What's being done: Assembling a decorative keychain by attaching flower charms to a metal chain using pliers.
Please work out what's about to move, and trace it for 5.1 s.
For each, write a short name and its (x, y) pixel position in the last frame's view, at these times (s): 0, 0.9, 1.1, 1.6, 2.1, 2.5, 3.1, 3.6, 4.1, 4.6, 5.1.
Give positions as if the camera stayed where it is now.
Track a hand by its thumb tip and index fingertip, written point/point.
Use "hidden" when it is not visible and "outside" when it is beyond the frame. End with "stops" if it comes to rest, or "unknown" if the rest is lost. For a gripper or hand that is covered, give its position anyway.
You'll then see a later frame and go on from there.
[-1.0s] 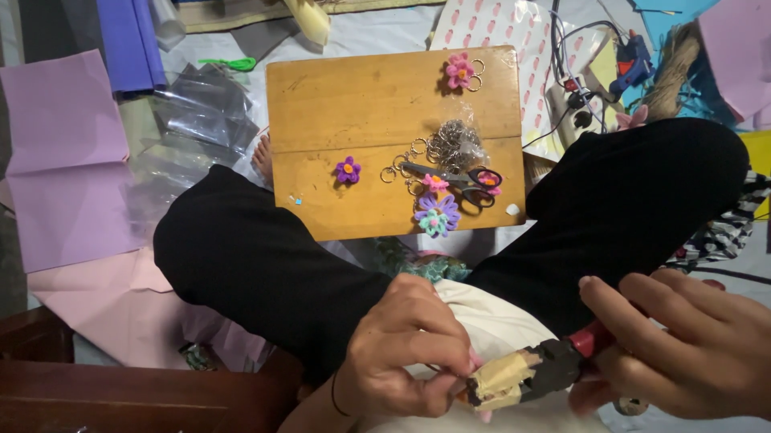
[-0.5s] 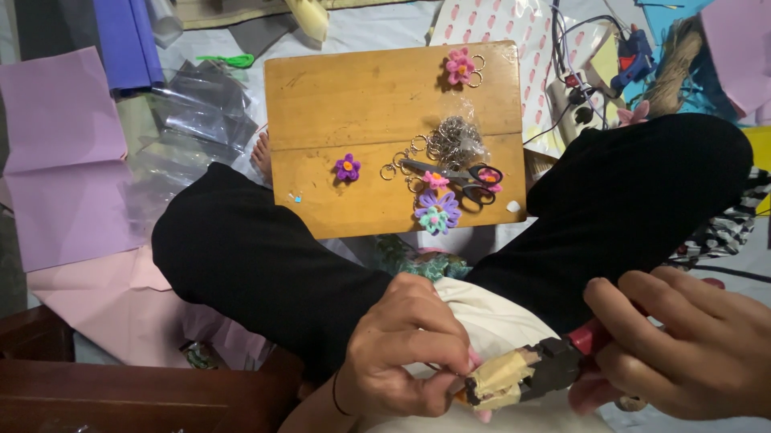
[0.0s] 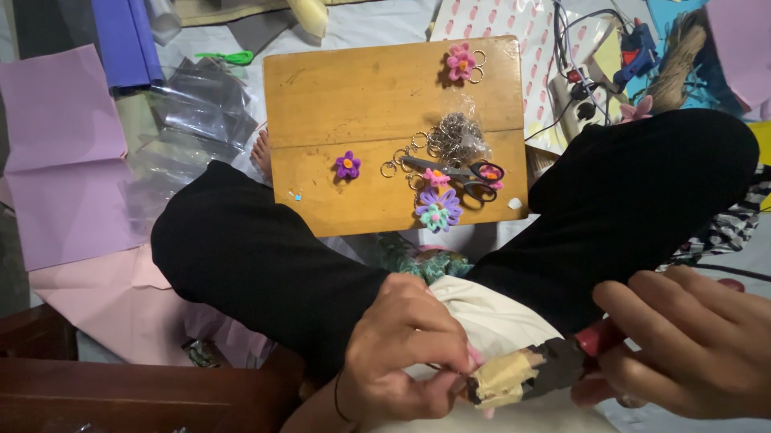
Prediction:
red-handled pliers with taped jaws: (569, 358) (563, 344) (562, 345) (563, 351) (570, 331) (561, 333) (567, 336) (570, 335) (575, 343) (580, 354) (590, 371)
light pink flower charm with key ring: (476, 381) (475, 371) (474, 371) (474, 375) (471, 369) (458, 347) (470, 351) (470, 345) (470, 348) (475, 358) (481, 368)
left hand: (464, 374)/(469, 369) (460, 364)/(467, 353) (458, 364)/(466, 356) (469, 371)/(468, 357) (463, 357)/(463, 346) (455, 354)/(458, 335) (459, 360)/(465, 353) (458, 354)/(465, 345) (462, 356)/(469, 349) (467, 367)/(474, 359) (478, 373)/(477, 373)
right hand: (590, 395)/(626, 354) (596, 375)/(611, 338) (596, 376)/(606, 342) (602, 386)/(615, 351) (608, 353)/(603, 318) (613, 344)/(591, 320) (611, 335)/(610, 321) (608, 329)/(602, 323) (625, 346)/(623, 337) (625, 361)/(632, 351) (621, 369)/(631, 356)

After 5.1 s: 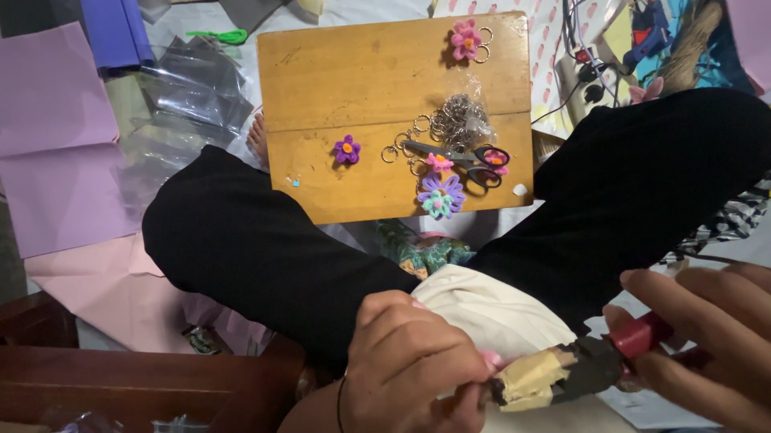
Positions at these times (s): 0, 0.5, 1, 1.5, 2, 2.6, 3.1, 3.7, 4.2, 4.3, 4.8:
red-handled pliers with taped jaws: (596, 363) (591, 365) (590, 366) (591, 371) (593, 376) (596, 381) (600, 389) (600, 387) (599, 385) (604, 391) (623, 259)
light pink flower charm with key ring: (489, 366) (489, 371) (487, 379) (486, 383) (486, 382) (487, 385) (494, 388) (496, 384) (495, 384) (500, 389) (490, 378)
left hand: (485, 371)/(485, 371) (492, 376)/(489, 373) (484, 376)/(478, 372) (487, 387)/(478, 380) (491, 385)/(480, 380) (492, 395)/(479, 385) (501, 410)/(490, 392) (498, 401)/(491, 386) (500, 397)/(493, 384) (504, 408)/(498, 392) (479, 368)/(470, 365)
right hand: (628, 362)/(639, 349) (593, 344)/(613, 342) (651, 345)/(634, 350) (655, 351)/(622, 353) (654, 349)/(615, 348) (645, 377)/(628, 363) (663, 358)/(633, 375) (645, 357)/(632, 369) (647, 369)/(639, 373) (652, 363)/(626, 372) (638, 312)/(612, 276)

